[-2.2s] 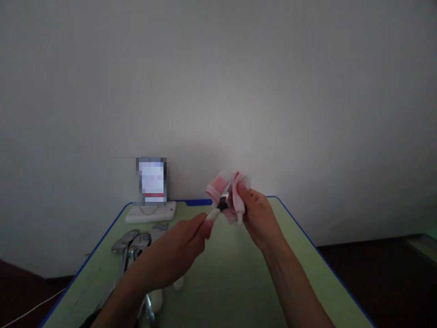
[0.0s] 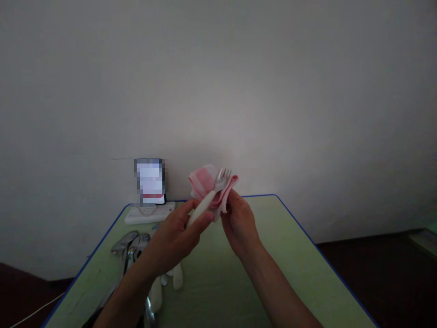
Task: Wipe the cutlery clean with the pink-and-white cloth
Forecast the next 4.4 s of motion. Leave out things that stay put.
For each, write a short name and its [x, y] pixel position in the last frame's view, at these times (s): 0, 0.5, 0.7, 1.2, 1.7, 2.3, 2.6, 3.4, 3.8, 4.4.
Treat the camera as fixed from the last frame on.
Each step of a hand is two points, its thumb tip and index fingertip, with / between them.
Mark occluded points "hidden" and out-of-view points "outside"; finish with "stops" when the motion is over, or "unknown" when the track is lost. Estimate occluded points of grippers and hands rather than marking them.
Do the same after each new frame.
pink-and-white cloth: [212, 186] [204, 195] [208, 197] [209, 196] [220, 191] [205, 195] [218, 191] [216, 191] [211, 194] [216, 191]
white-handled fork: [209, 198] [205, 214] [205, 219] [206, 217] [211, 217] [206, 211] [210, 215] [211, 214] [211, 213] [208, 212]
left hand: [213, 213]/[209, 216] [215, 229]/[211, 234] [211, 232]/[204, 244] [216, 230]/[208, 240] [220, 236]/[201, 249] [216, 219]/[208, 236] [219, 223]/[202, 243] [220, 223]/[204, 243] [219, 219]/[208, 240] [212, 220]/[195, 242]
right hand: [226, 186]/[215, 188] [211, 195]/[205, 197] [214, 194]/[210, 196] [216, 189]/[210, 205] [222, 189]/[220, 195] [213, 191]/[207, 200] [222, 189]/[218, 191] [223, 187]/[219, 196] [221, 187]/[217, 203] [223, 187]/[221, 201]

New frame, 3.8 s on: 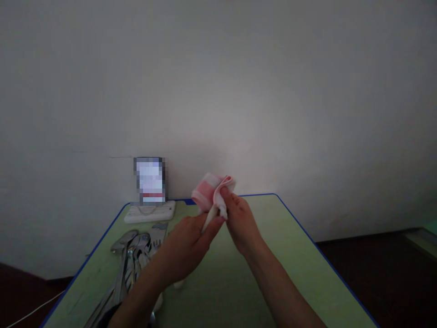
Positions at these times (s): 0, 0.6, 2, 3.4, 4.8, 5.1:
pink-and-white cloth: [212, 193] [218, 190] hidden [220, 196] [213, 202] [229, 190]
white-handled fork: [213, 212] [209, 211] [195, 214] [197, 209] [193, 249] [197, 215]
left hand: [221, 218]/[210, 239] [213, 219]/[196, 242] [198, 215]/[189, 230] [200, 208]/[194, 223] [211, 219]/[206, 239] [203, 217]/[203, 220]

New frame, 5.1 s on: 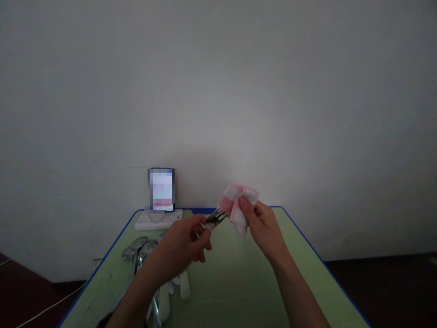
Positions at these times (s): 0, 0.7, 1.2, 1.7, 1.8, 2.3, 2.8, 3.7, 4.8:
pink-and-white cloth: [237, 204] [225, 221] [218, 238] [221, 260] [221, 259] [230, 250] [227, 269] [225, 257] [225, 256]
white-handled fork: [207, 227] [204, 245] [207, 236] [208, 237] [208, 237] [217, 239] [208, 239] [209, 234] hidden
left hand: [213, 229]/[212, 231] [209, 221]/[209, 222] [211, 217]/[210, 215] [211, 237]/[202, 247] [214, 238]/[203, 253] [204, 223]/[193, 244] [217, 235]/[204, 255] [214, 231]/[204, 248] [221, 238]/[206, 257]
right hand: [239, 198]/[237, 214] [229, 216]/[219, 212] [215, 230]/[209, 239] [215, 250]/[230, 256] [211, 249]/[230, 256] [228, 257]/[226, 246] [212, 259]/[218, 257] [216, 249]/[226, 253] [217, 255]/[222, 256]

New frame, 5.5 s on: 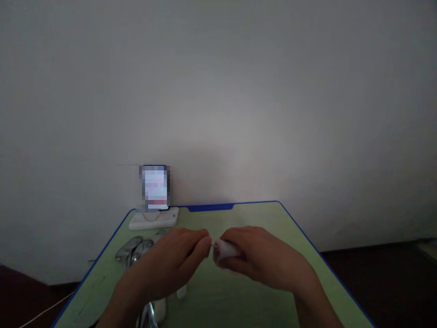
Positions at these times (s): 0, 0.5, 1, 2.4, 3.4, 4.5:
pink-and-white cloth: [225, 251] [222, 257] [217, 253] [231, 254] [215, 238] [231, 257]
white-handled fork: [213, 244] [206, 244] [201, 240] [212, 235] [201, 227] [201, 224]
left hand: [211, 239]/[202, 262] [206, 235]/[190, 255] [213, 231]/[200, 251] [195, 225]/[184, 245] [188, 216]/[175, 241] [181, 212]/[172, 234]
right hand: [222, 264]/[228, 259] [213, 261]/[222, 256] [209, 248]/[212, 246] [224, 246]/[230, 249] [207, 238]/[215, 239] [211, 240]/[209, 217]

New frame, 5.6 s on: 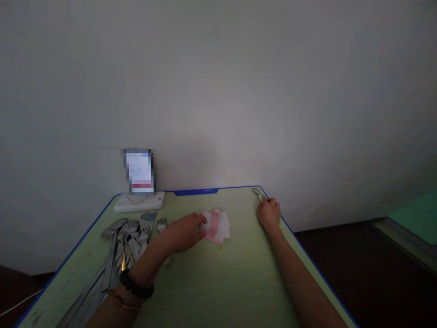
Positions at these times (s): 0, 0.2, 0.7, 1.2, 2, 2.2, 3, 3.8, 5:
pink-and-white cloth: [216, 225] [216, 225] [198, 222] [195, 214] [206, 207] [210, 204] [196, 212] [195, 217] [201, 208]
white-handled fork: [163, 233] [163, 233] [163, 233] [161, 243] [186, 229] [187, 224] [188, 223] [191, 227] [192, 220]
left hand: [205, 231]/[206, 226] [205, 231]/[207, 223] [154, 226]/[152, 225] [166, 230]/[158, 230] [192, 228]/[191, 231] [193, 223]/[193, 228] [192, 227]/[192, 236] [195, 229]/[191, 245] [194, 231]/[196, 237]
right hand: [262, 203]/[262, 197] [262, 202]/[263, 193] [197, 231]/[196, 218] [194, 223]/[195, 209] [214, 199]/[213, 197] [219, 194]/[212, 193] [208, 203]/[197, 205] [198, 211]/[198, 209] [211, 200]/[205, 201]

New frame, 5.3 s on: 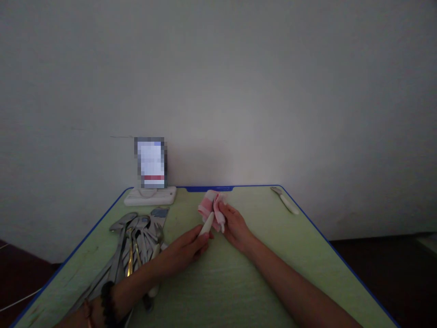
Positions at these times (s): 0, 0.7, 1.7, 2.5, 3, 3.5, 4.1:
right hand: [220, 202]/[216, 206] [227, 195]/[218, 199] [225, 199]/[222, 197] [217, 205]/[217, 204] [220, 205]/[219, 204] [226, 203]/[222, 204] [220, 209]/[219, 208]

